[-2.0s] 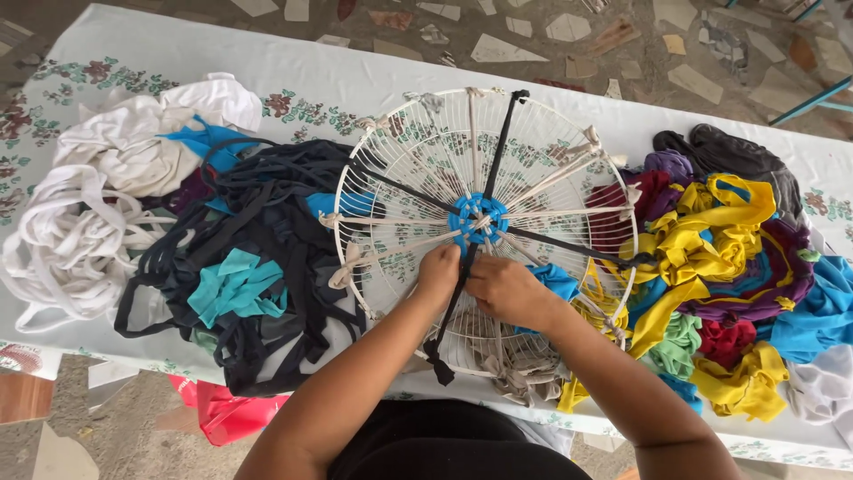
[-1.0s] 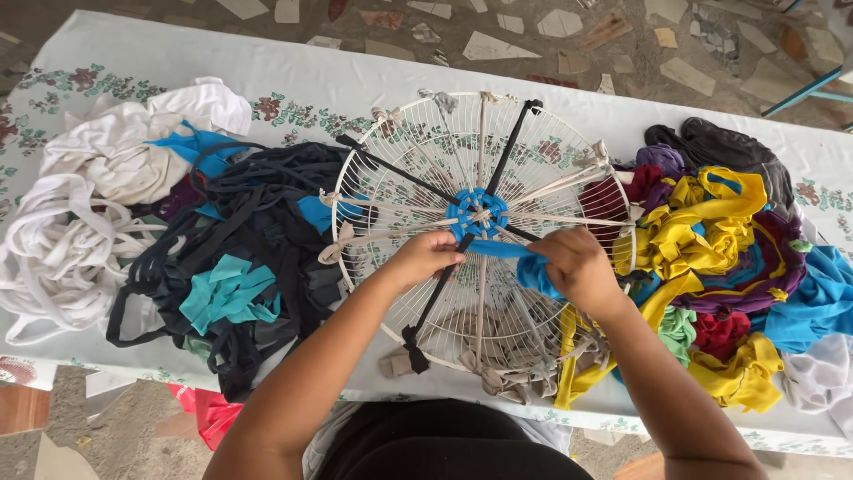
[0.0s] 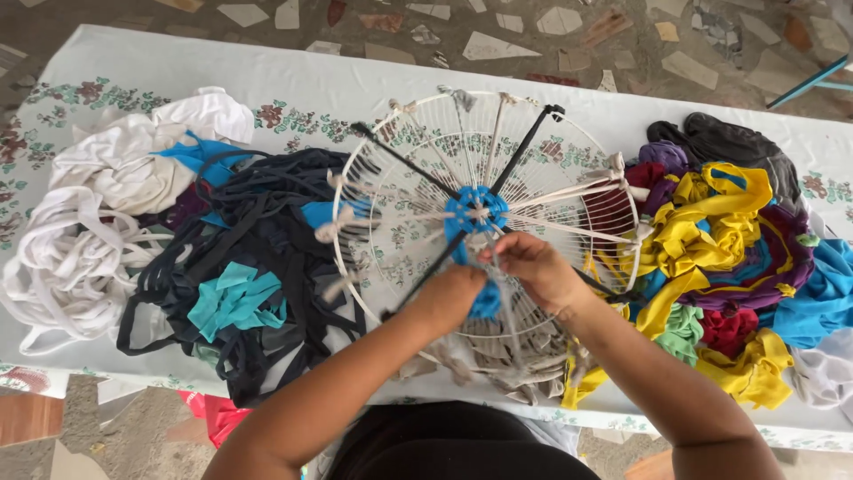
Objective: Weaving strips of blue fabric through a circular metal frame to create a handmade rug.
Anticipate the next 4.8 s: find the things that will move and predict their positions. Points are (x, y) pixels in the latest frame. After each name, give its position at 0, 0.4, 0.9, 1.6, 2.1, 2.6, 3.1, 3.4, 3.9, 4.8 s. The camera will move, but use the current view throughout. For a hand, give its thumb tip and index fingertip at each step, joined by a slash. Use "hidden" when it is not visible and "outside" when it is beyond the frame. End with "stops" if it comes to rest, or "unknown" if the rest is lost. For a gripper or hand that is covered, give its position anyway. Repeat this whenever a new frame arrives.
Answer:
bunched blue fabric strip: (484, 297) (473, 279) (491, 276) (506, 283) (507, 291) (491, 275) (496, 272) (484, 270) (520, 285) (485, 305)
left hand: (471, 291)/(481, 280) (466, 269)/(472, 243) (468, 292)/(465, 256) (504, 311)/(505, 221) (488, 311)/(498, 271) (481, 271)/(478, 260) (492, 279)/(490, 253) (483, 282)/(484, 251) (448, 255)/(445, 234) (471, 293)/(481, 286)
right hand: (502, 264)/(500, 251) (467, 301)/(460, 239) (499, 274)/(488, 259) (529, 274)/(531, 272) (521, 241)/(500, 237) (493, 292)/(470, 254) (478, 313)/(466, 241) (505, 272)/(482, 230) (542, 275)/(530, 249) (517, 246)/(497, 235)

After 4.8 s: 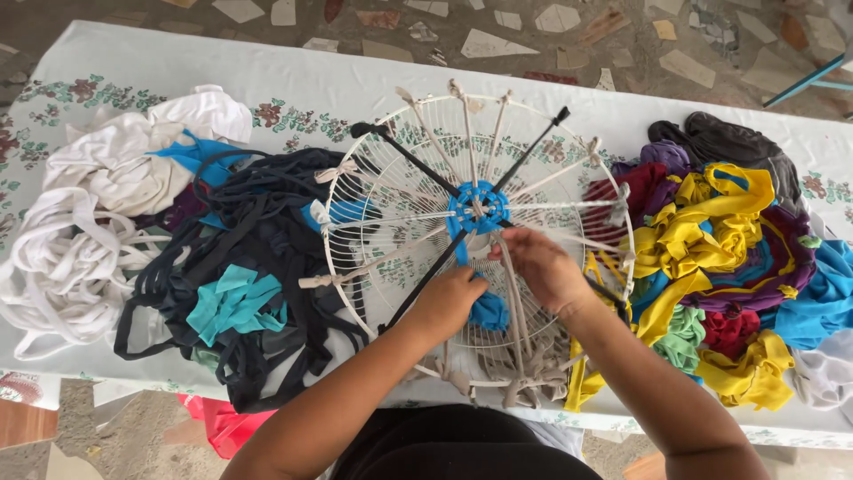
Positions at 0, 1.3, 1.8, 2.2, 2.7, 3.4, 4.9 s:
round white wire weaving frame: (478, 211) (480, 215) (480, 223) (481, 230) (489, 217) stops
bunched blue fabric strip: (488, 309) (519, 269) (544, 295) (526, 327) (502, 282) (505, 280) (516, 274)
left hand: (474, 297)/(483, 290) (492, 291)/(501, 230) (554, 315)/(539, 282) (506, 337)/(512, 312) (493, 283)/(496, 268) (488, 275)/(491, 252) (489, 257)/(492, 263)
right hand: (521, 250)/(500, 239) (547, 270)/(541, 263) (555, 254)/(532, 257) (508, 279)/(494, 269) (509, 286)/(494, 251) (483, 309)/(478, 268) (536, 268)/(517, 246)

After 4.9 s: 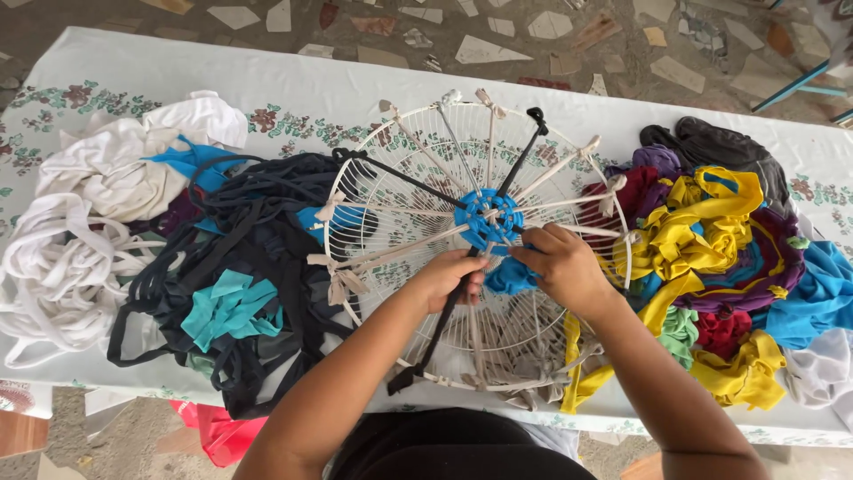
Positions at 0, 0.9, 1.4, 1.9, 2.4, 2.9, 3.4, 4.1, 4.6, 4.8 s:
round white wire weaving frame: (488, 219) (488, 226) (484, 224) (475, 226) (469, 227) (480, 223) (478, 226) (475, 222) (481, 224) (482, 224)
bunched blue fabric strip: (510, 275) (541, 282) (478, 290) (485, 281) (499, 306) (506, 283) (475, 310) (490, 291) (496, 304) (500, 308)
left hand: (484, 259)/(487, 265) (515, 293)/(526, 257) (478, 323)/(475, 312) (491, 289)/(493, 272) (461, 303)/(454, 280) (515, 322)/(512, 244) (471, 323)/(484, 305) (479, 296)/(483, 274) (467, 263)/(476, 252) (468, 255)/(464, 253)
right hand: (531, 269)/(511, 247) (544, 270)/(518, 255) (505, 285)/(488, 259) (491, 328)/(464, 258) (521, 296)/(491, 274) (511, 296)/(504, 238) (504, 276)/(483, 261) (499, 304)/(482, 258) (506, 320)/(492, 292) (511, 320)/(492, 288)

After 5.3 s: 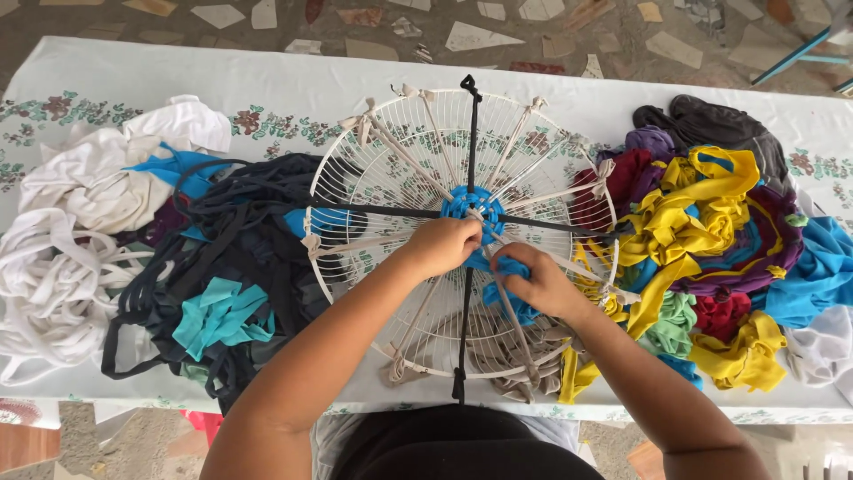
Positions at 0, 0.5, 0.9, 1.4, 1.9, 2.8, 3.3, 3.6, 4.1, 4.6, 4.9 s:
bunched blue fabric strip: (510, 291) (506, 298) (506, 291) (506, 292) (529, 286) (508, 269) (504, 277) (507, 295) (458, 289) (454, 286) (509, 263)
left hand: (476, 244)/(476, 241) (477, 245)/(484, 235) (473, 265)/(475, 254) (477, 260)/(471, 254) (499, 272)/(506, 263) (446, 316)/(445, 311) (500, 309)/(511, 241) (516, 315)/(514, 305) (457, 299)/(456, 291) (450, 276)/(456, 273) (433, 259)/(437, 258)
right hand: (513, 284)/(494, 263) (485, 276)/(484, 261) (489, 272)/(493, 260) (495, 268)/(497, 252) (528, 290)/(513, 264) (517, 272)/(504, 247) (515, 264)/(507, 216) (531, 247)/(498, 228) (486, 288)/(470, 273) (471, 298)/(448, 258) (506, 270)/(494, 247)

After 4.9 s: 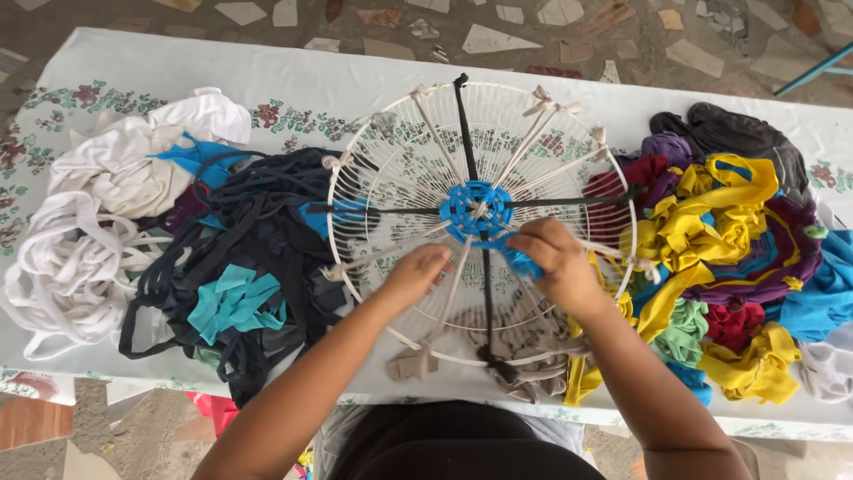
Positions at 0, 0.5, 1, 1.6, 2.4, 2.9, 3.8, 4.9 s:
bunched blue fabric strip: (524, 261) (502, 279) (470, 303) (477, 312) (474, 326) (478, 325) (478, 325) (490, 285)
left hand: (445, 256)/(450, 256) (496, 308)/(499, 232) (450, 300)/(461, 284) (463, 257)/(465, 250) (451, 244)/(449, 244) (451, 242)/(454, 241) (449, 229)/(454, 235) (472, 295)/(476, 283)
right hand: (519, 268)/(509, 245) (501, 297)/(487, 284) (493, 306)/(483, 273) (474, 297)/(468, 269) (476, 297)/(463, 272) (472, 270)/(474, 259) (470, 283)/(465, 257) (498, 269)/(497, 256)

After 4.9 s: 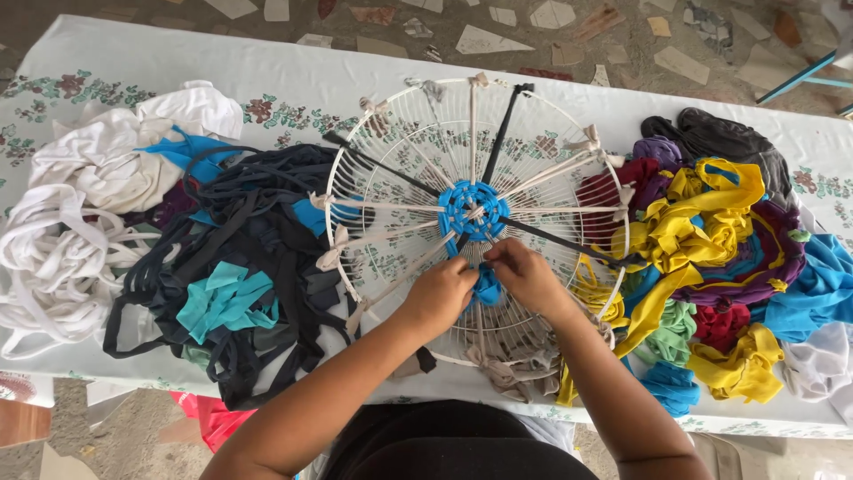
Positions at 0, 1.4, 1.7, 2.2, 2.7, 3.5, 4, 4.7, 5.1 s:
bunched blue fabric strip: (485, 284) (505, 269) (500, 279) (538, 299) (529, 292) (549, 243) (566, 237) (584, 247) (588, 247)
left hand: (467, 294)/(471, 282) (445, 291)/(456, 261) (433, 290)/(444, 265) (504, 283)/(513, 263) (473, 275)/(484, 253) (479, 266)/(472, 262) (493, 261)/(487, 254) (533, 270)/(534, 255) (515, 276)/(536, 261)
right hand: (493, 268)/(493, 255) (514, 274)/(498, 249) (515, 287)/(499, 254) (526, 297)/(523, 283) (534, 292)/(522, 280) (575, 225)/(570, 215) (552, 255)/(550, 227) (571, 239)/(566, 229) (595, 258)/(596, 244)

